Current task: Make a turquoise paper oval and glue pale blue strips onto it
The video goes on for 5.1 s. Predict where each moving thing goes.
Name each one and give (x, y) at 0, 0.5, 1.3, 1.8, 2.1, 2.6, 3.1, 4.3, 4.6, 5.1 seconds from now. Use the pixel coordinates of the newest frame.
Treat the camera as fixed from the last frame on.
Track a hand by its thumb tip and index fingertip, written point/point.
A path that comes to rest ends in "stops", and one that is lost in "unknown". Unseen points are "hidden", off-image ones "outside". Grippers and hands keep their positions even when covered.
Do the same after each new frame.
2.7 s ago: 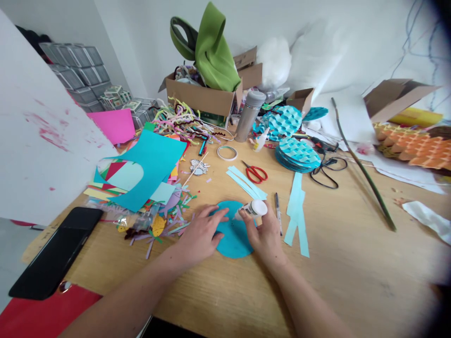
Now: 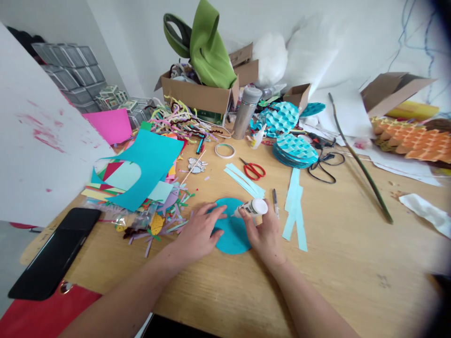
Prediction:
white glue bottle: (253, 208) (251, 217) (249, 218) (248, 218) (249, 218) (251, 217) (248, 218) (257, 209) (261, 208) (258, 194)
left hand: (219, 230)/(227, 207) (223, 240)/(227, 207) stops
right hand: (243, 210)/(247, 209) (239, 220)/(246, 218) (239, 221)/(245, 221) (238, 222)/(243, 221) (238, 221)/(244, 220) (239, 221)/(245, 220) (238, 221)/(244, 222) (250, 208)/(252, 207) (253, 206)/(255, 206) (249, 191)/(253, 195)

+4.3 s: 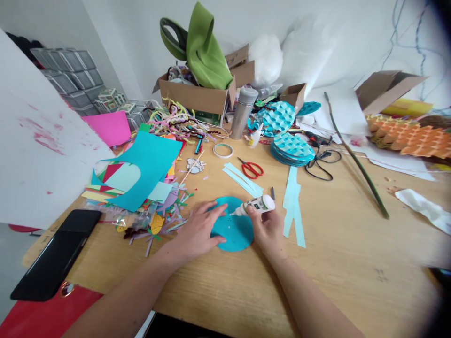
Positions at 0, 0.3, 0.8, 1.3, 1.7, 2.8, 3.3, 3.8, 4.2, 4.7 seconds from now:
white glue bottle: (255, 207) (259, 205) (256, 192) (257, 192) (272, 190) (277, 205) (280, 196) (271, 203) (272, 208) (275, 210)
left hand: (221, 239)/(227, 207) (222, 238)/(228, 207) (222, 238)/(225, 205) (222, 238)/(226, 203) (228, 224)/(232, 211) unknown
right hand: (249, 206)/(251, 205) (251, 204)/(254, 204) (247, 189)/(251, 194) (252, 189)/(253, 192) (275, 182)/(272, 188) (281, 199)/(277, 201) (285, 189)/(279, 194) (272, 198)/(269, 203) (262, 207)/(265, 208) (263, 211)/(270, 210)

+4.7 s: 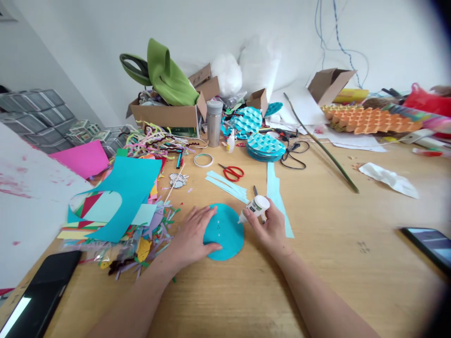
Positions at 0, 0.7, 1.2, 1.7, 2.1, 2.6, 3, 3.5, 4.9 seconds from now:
white glue bottle: (255, 208) (254, 209) (249, 209) (246, 210) (244, 210) (245, 210) (245, 210) (246, 209) (256, 207)
right hand: (244, 211)/(251, 209) (244, 211)/(250, 210) (239, 212)/(245, 210) (237, 214)/(242, 211) (236, 214)/(241, 213) (237, 213)/(242, 213) (237, 213)/(242, 213) (237, 213)/(243, 211) (245, 209)/(254, 211)

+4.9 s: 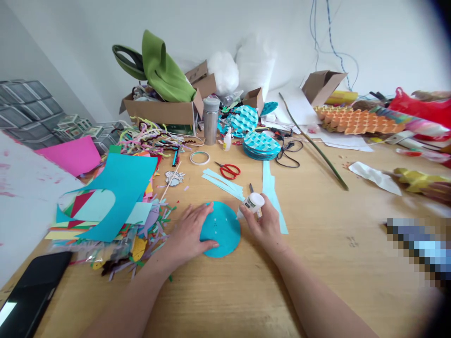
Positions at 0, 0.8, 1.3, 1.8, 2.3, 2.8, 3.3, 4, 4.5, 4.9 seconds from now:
white glue bottle: (252, 204) (251, 204) (251, 204) (254, 206) (245, 217) (243, 219) (241, 220) (241, 219) (242, 219) (245, 218)
right hand: (242, 206)/(251, 209) (241, 207)/(250, 209) (241, 207)/(248, 209) (243, 207)/(248, 209) (235, 221)/(240, 221) stops

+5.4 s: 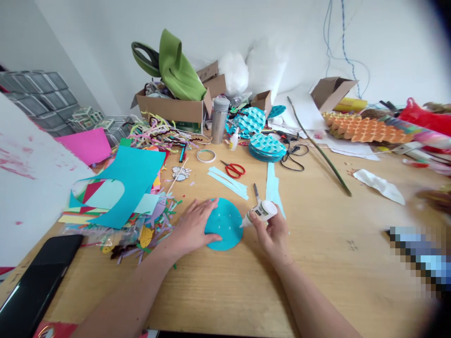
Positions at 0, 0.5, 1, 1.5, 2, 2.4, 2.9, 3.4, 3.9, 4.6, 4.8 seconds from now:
white glue bottle: (261, 212) (259, 213) (257, 214) (256, 214) (257, 213) (257, 212) (261, 209) (259, 208) (267, 207) stops
left hand: (219, 237)/(220, 200) (218, 237)/(220, 201) (218, 237)/(220, 201) (218, 236)/(220, 201) (218, 237)/(220, 201) (217, 238)/(219, 201) (218, 237)/(220, 200) (217, 238)/(219, 200) (218, 238)/(219, 201) (203, 246)/(210, 205) (205, 248)/(215, 203)
right hand: (251, 213)/(256, 215) (250, 216)/(255, 215) (248, 217)/(254, 215) (247, 217)/(254, 218) (248, 216)/(255, 214) (248, 214)/(256, 214) (251, 209)/(258, 214) (249, 209)/(256, 212) (261, 205)/(264, 206) (269, 199)/(267, 202) (267, 199)/(264, 203)

